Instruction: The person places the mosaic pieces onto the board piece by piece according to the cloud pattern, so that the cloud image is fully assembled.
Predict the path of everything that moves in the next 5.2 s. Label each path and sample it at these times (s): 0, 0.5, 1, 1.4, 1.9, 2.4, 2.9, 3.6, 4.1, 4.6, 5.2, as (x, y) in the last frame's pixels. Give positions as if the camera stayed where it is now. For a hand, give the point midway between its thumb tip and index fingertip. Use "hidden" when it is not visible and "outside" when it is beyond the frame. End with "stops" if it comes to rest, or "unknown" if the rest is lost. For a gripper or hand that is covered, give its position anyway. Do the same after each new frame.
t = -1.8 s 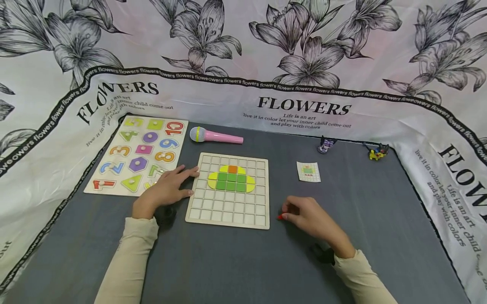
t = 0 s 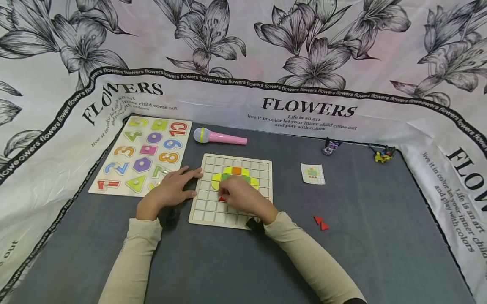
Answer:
red triangle mosaic piece: (317, 220) (317, 220) (317, 220) (317, 219) (317, 219) (317, 218) (310, 215) (274, 206) (246, 198) (234, 199) (233, 199)
right hand: (226, 196) (230, 197) (252, 199) (275, 202) (307, 207) (320, 218) (314, 214) (278, 204) (251, 196) (239, 196) (236, 196)

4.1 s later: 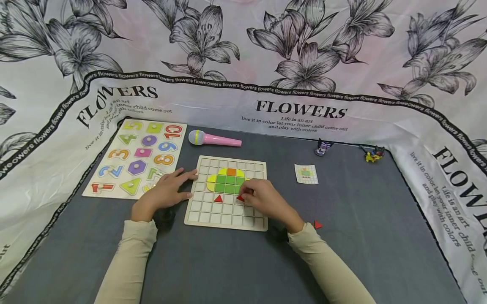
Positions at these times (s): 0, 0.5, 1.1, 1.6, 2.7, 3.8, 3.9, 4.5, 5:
red triangle mosaic piece: (240, 198) (229, 200) stops
red triangle mosaic piece: (318, 225) (318, 225) (318, 225) (318, 225) hidden (311, 222) (308, 221) (278, 212) (254, 203)
right hand: (245, 197) (234, 197) (231, 197) (237, 195) (299, 201) (315, 219) (312, 218) (283, 209) (258, 200)

